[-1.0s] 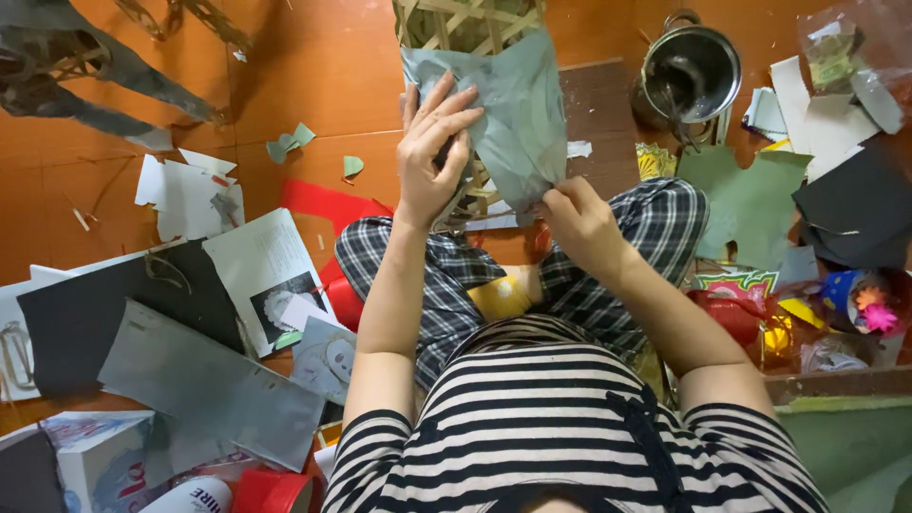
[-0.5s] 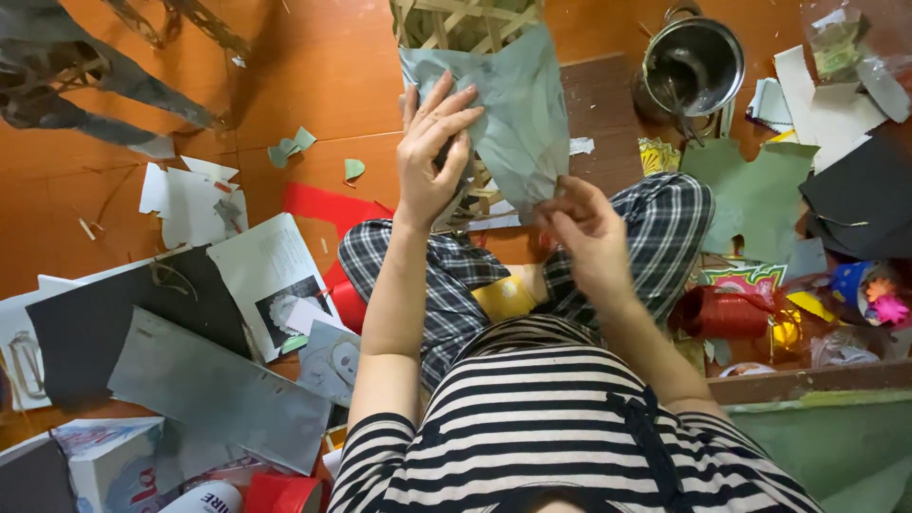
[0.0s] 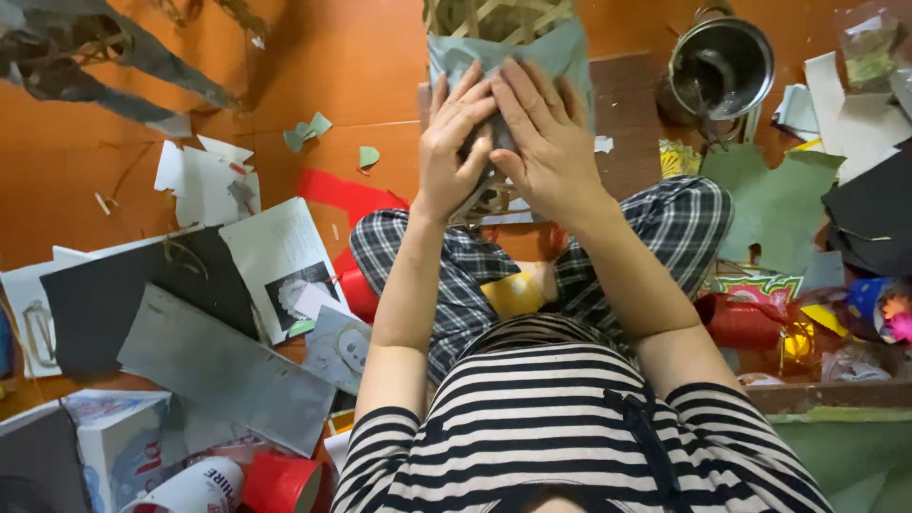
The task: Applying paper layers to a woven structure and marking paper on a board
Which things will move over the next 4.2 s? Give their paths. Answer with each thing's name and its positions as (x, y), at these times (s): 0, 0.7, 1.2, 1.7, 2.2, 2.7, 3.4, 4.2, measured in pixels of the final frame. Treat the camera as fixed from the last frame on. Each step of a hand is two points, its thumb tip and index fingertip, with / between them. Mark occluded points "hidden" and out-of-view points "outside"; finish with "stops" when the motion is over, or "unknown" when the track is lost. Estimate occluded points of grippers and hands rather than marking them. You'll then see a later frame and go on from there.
woven bamboo animal frame partly covered in grey-blue paper: (504, 57) (507, 66) (505, 58) (505, 35) (494, 23) outside outside outside
left hand: (489, 132)/(499, 101) (485, 200)/(476, 152) (483, 198)/(484, 167) (439, 211)/(421, 182) (475, 206)/(459, 190) (465, 129)/(457, 125) (452, 177)/(447, 176) (465, 145)/(460, 133)
right hand: (486, 152)/(493, 82) (474, 155)/(481, 88) (470, 160)/(471, 98) (611, 141)/(601, 115) (531, 206)/(529, 189) (558, 47)/(581, 15) outside (601, 40)/(598, 42)

